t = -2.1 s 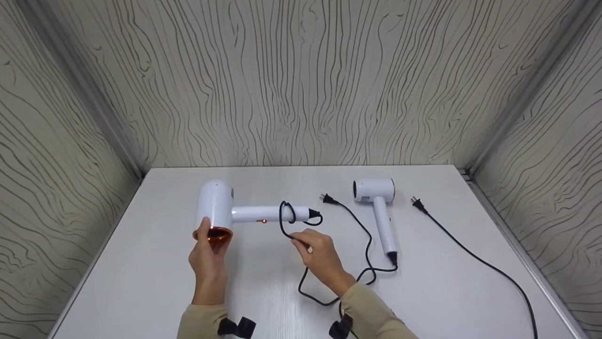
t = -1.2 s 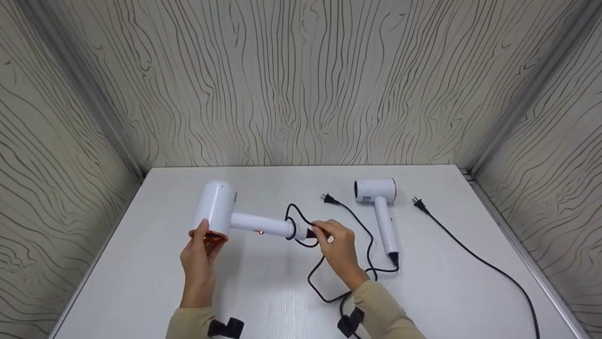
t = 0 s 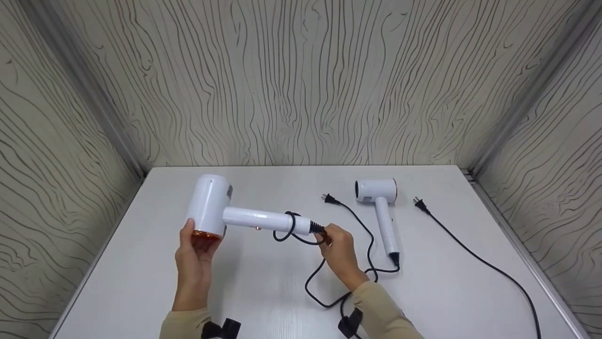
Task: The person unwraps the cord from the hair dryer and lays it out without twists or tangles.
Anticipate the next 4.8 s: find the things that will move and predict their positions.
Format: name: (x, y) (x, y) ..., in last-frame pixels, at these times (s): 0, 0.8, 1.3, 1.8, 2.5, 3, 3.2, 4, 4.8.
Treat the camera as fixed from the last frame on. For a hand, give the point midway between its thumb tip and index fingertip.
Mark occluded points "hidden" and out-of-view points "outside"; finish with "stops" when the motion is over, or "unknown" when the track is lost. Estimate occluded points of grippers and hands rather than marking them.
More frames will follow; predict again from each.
white hair dryer: (231, 214) (233, 203) (231, 199) (231, 200) (233, 201) (236, 202) (237, 203) (240, 204) (230, 205)
black power cord: (308, 282) (306, 291) (306, 294) (308, 295) (310, 290) (305, 282) (305, 280) (305, 279) (311, 278)
right hand: (324, 244) (305, 258) (299, 270) (301, 269) (305, 264) (306, 252) (305, 248) (302, 244) (309, 242)

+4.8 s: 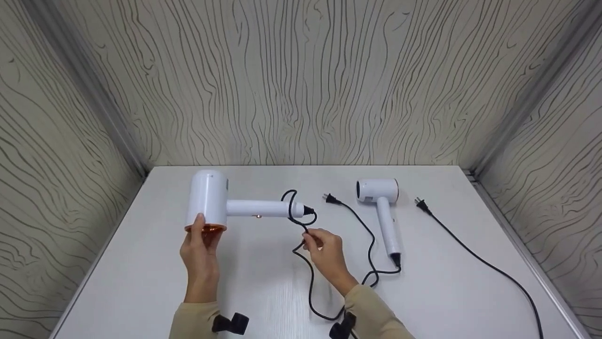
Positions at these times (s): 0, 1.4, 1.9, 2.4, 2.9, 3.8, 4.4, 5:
white hair dryer: (231, 205) (220, 203) (217, 204) (211, 207) (211, 214) (213, 226) (221, 231) (219, 233)
black power cord: (312, 279) (340, 274) (345, 280) (346, 282) (348, 283) (353, 281) stops
left hand: (208, 221) (195, 216) (194, 213) (188, 210) (188, 212) (190, 226) (199, 235) (199, 236)
right hand: (310, 243) (335, 238) (338, 239) (343, 239) (349, 238) (363, 231) stops

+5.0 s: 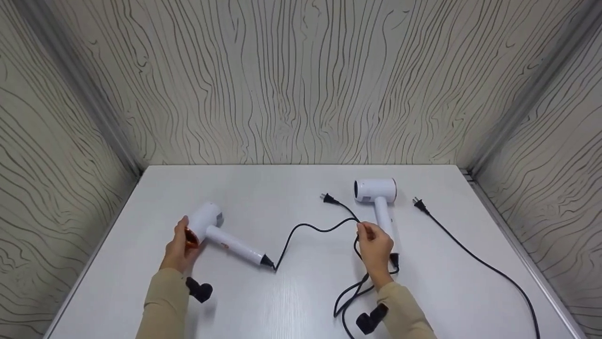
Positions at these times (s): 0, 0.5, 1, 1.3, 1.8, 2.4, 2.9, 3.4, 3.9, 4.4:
white hair dryer: (215, 234) (215, 232) (216, 232) (215, 232) (215, 233) (215, 233) (215, 233) (217, 218) (218, 213) (220, 209)
black power cord: (355, 284) (354, 288) (355, 288) (356, 288) (355, 289) (356, 289) (355, 291) (344, 254) (337, 256) (321, 260)
left hand: (195, 236) (196, 241) (200, 242) (201, 246) (224, 255) (247, 255) (253, 256) (238, 254) (228, 251) (217, 246)
right hand: (366, 232) (363, 235) (362, 236) (362, 237) (360, 237) (359, 237) (356, 239) (352, 239) (345, 242) (324, 248)

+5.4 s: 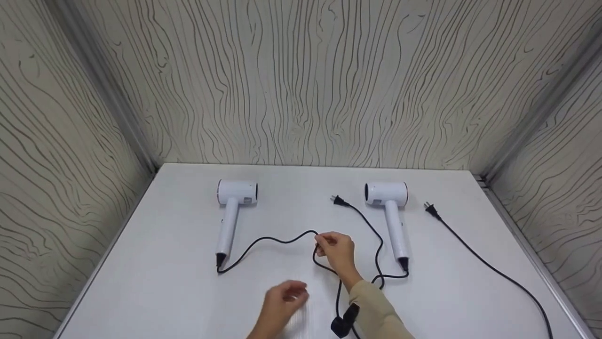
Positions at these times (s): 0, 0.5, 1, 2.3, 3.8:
black power cord: (318, 263) (318, 265) (329, 273) (305, 285) (316, 287)
left hand: (314, 296) (344, 321) (310, 300) (269, 291) (224, 272)
right hand: (323, 245) (324, 246) (322, 252) (327, 287) (342, 289)

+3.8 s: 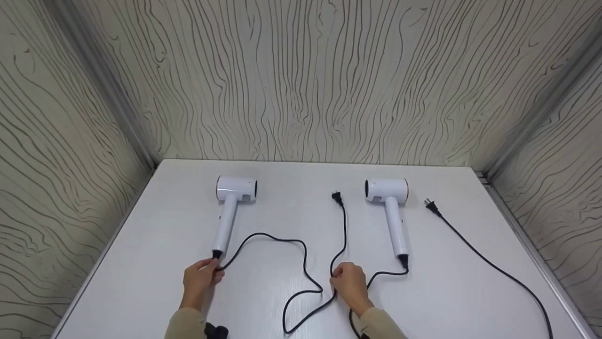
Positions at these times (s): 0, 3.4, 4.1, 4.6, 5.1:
black power cord: (520, 283) (492, 320) (482, 303) (464, 307) (483, 303)
left hand: (223, 268) (370, 316) (366, 307) (339, 303) (315, 328)
right hand: (341, 286) (519, 320) (501, 305) (473, 293) (364, 317)

